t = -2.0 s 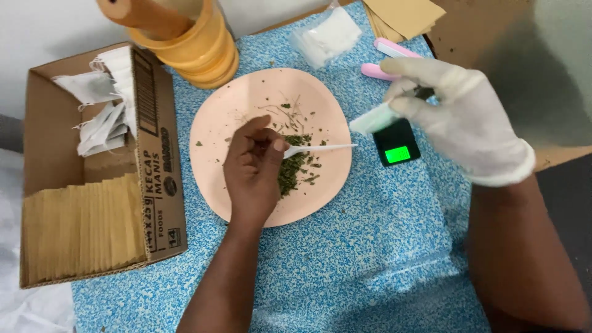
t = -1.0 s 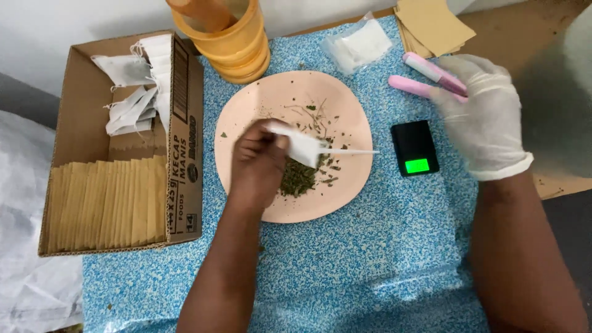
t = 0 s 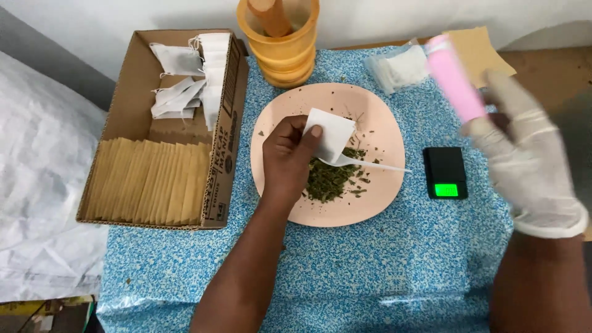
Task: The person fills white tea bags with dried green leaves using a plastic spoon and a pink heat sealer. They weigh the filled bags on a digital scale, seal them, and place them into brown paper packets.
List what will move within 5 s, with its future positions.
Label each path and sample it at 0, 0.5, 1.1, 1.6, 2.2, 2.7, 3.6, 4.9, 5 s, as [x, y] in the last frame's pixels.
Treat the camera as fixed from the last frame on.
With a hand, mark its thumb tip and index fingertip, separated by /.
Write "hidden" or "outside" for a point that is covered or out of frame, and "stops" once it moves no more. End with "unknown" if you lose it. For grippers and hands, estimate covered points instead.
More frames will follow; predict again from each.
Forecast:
filled white tea bag: [330, 135] [335, 149] [340, 156] [343, 156] [338, 146] [339, 151] [338, 154] stops
pink heat sealer: [462, 93] [378, 143] [373, 145] [374, 143] [377, 143] [378, 145] [375, 147] stops
left hand: [316, 130]/[315, 123] [327, 138]/[329, 131] [331, 140]/[333, 130] [334, 143]/[334, 131] [312, 135]/[311, 120] [295, 126]/[293, 112] [298, 129]/[296, 117] [338, 156]/[338, 137] [337, 155]/[338, 137]
right hand: [466, 124]/[489, 74] [375, 166]/[387, 120] [374, 163]/[383, 127] [372, 163]/[383, 129] [375, 155]/[387, 130] [376, 159]/[386, 132] [372, 164]/[382, 134] stops

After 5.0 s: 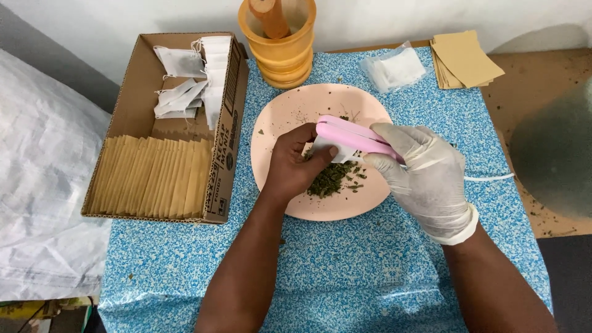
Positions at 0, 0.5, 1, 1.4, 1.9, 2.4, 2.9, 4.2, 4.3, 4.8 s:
filled white tea bag: [337, 150] [336, 152] [336, 152] [336, 152] [335, 152] [335, 152] [335, 153] [335, 155] [331, 146] [282, 152]
pink heat sealer: [366, 140] [364, 141] [363, 141] [362, 142] [362, 142] [361, 142] [361, 143] [365, 141] [378, 130] [471, 107]
left hand: [335, 148]/[336, 132] [336, 148]/[339, 135] [337, 149]/[340, 135] [337, 149]/[340, 138] [336, 149]/[339, 135] [337, 150]/[340, 135] [338, 151]/[340, 136] [334, 147]/[338, 137] [331, 145]/[330, 142] [281, 153]/[282, 145]
right hand: [368, 152]/[374, 128] [364, 155]/[371, 130] [363, 154]/[369, 129] [364, 154]/[370, 130] [363, 154]/[370, 130] [362, 154]/[369, 130] [361, 156]/[368, 130] [367, 158]/[373, 124] [372, 156]/[388, 113] [469, 122]/[478, 110]

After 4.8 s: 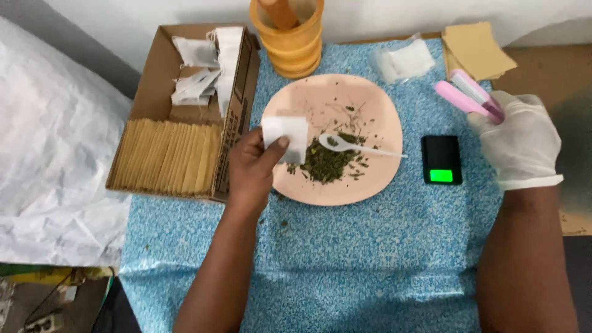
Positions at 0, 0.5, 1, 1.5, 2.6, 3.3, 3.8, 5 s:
filled white tea bag: [286, 139] [278, 189] [278, 193] [281, 193] [282, 203] stops
pink heat sealer: [475, 100] [465, 109] [463, 111] [463, 113] [475, 126] stops
brown paper packet: [479, 51] [479, 51] [479, 51] [479, 51] [479, 51] [480, 51] [499, 15] [314, 177]
left hand: [285, 139]/[286, 132] [275, 192]/[274, 184] [272, 190]/[267, 187] [274, 194]/[258, 167] [468, 181]/[478, 166] [460, 179]/[470, 169] [453, 171]/[463, 158] [296, 163]/[293, 143]
right hand: [474, 115]/[485, 104] [464, 122]/[482, 122] [456, 117]/[485, 110] [473, 108]/[499, 97] [544, 70]/[542, 60] [498, 64]/[513, 56] [519, 40]/[522, 25] [343, 168]/[343, 125]

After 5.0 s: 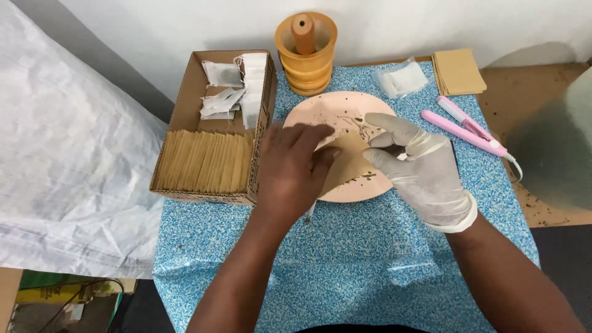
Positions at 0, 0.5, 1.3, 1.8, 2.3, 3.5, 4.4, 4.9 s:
brown paper packet: [346, 162] [355, 147] [358, 145] [362, 149] [366, 151] [368, 139] [350, 122] [343, 112]
left hand: [332, 150]/[330, 134] [357, 154]/[343, 128] [362, 153]/[356, 133] [363, 162]/[363, 135] [371, 157]/[369, 135] [373, 147]/[367, 132] [326, 118]/[328, 111] [317, 107]/[319, 105]
right hand: [368, 155]/[368, 121] [371, 153]/[370, 117] [370, 158]/[378, 120] [368, 169]/[373, 130] [370, 160]/[369, 138] [379, 145]/[379, 145] [352, 124]/[357, 113] [344, 120]/[349, 116]

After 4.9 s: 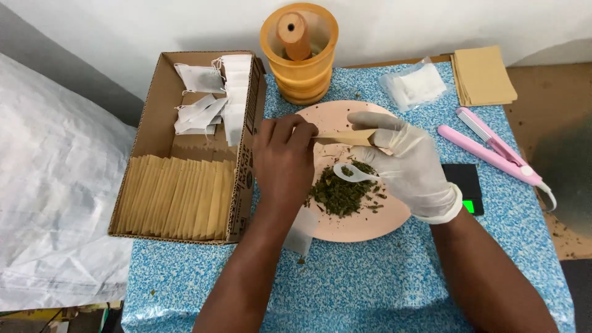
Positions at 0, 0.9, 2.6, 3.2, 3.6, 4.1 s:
brown paper packet: [344, 138] [341, 147] [333, 174] [338, 175] stops
left hand: [311, 132]/[314, 131] [307, 160]/[307, 148] [315, 196]/[339, 141] [317, 192]/[341, 144] [313, 190]/[339, 144] [321, 197]/[344, 152]
right hand: [345, 152]/[352, 147] [358, 152]/[365, 143] [361, 173]/[361, 189] [354, 181]/[337, 160] [370, 170]/[366, 123] [357, 178]/[335, 158]

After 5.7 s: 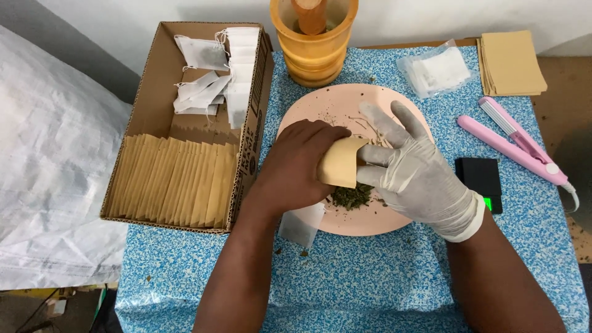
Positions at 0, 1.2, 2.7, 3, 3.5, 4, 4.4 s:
filled white tea bag: [302, 224] [302, 224] [397, 129] [396, 129] [388, 133] stops
brown paper packet: [339, 163] [324, 141] [335, 141] [338, 143] stops
left hand: [330, 181]/[347, 136] [327, 155]/[328, 108] [332, 158]/[329, 111] [340, 159]/[334, 113] [342, 160]/[336, 110] [340, 168]/[338, 111] [345, 166]/[341, 112]
right hand: [388, 157]/[385, 104] [349, 158]/[339, 152] [422, 125]/[424, 104] [420, 125]/[417, 105] [411, 127]/[404, 106] [409, 126]/[402, 103] [412, 126]/[407, 101]

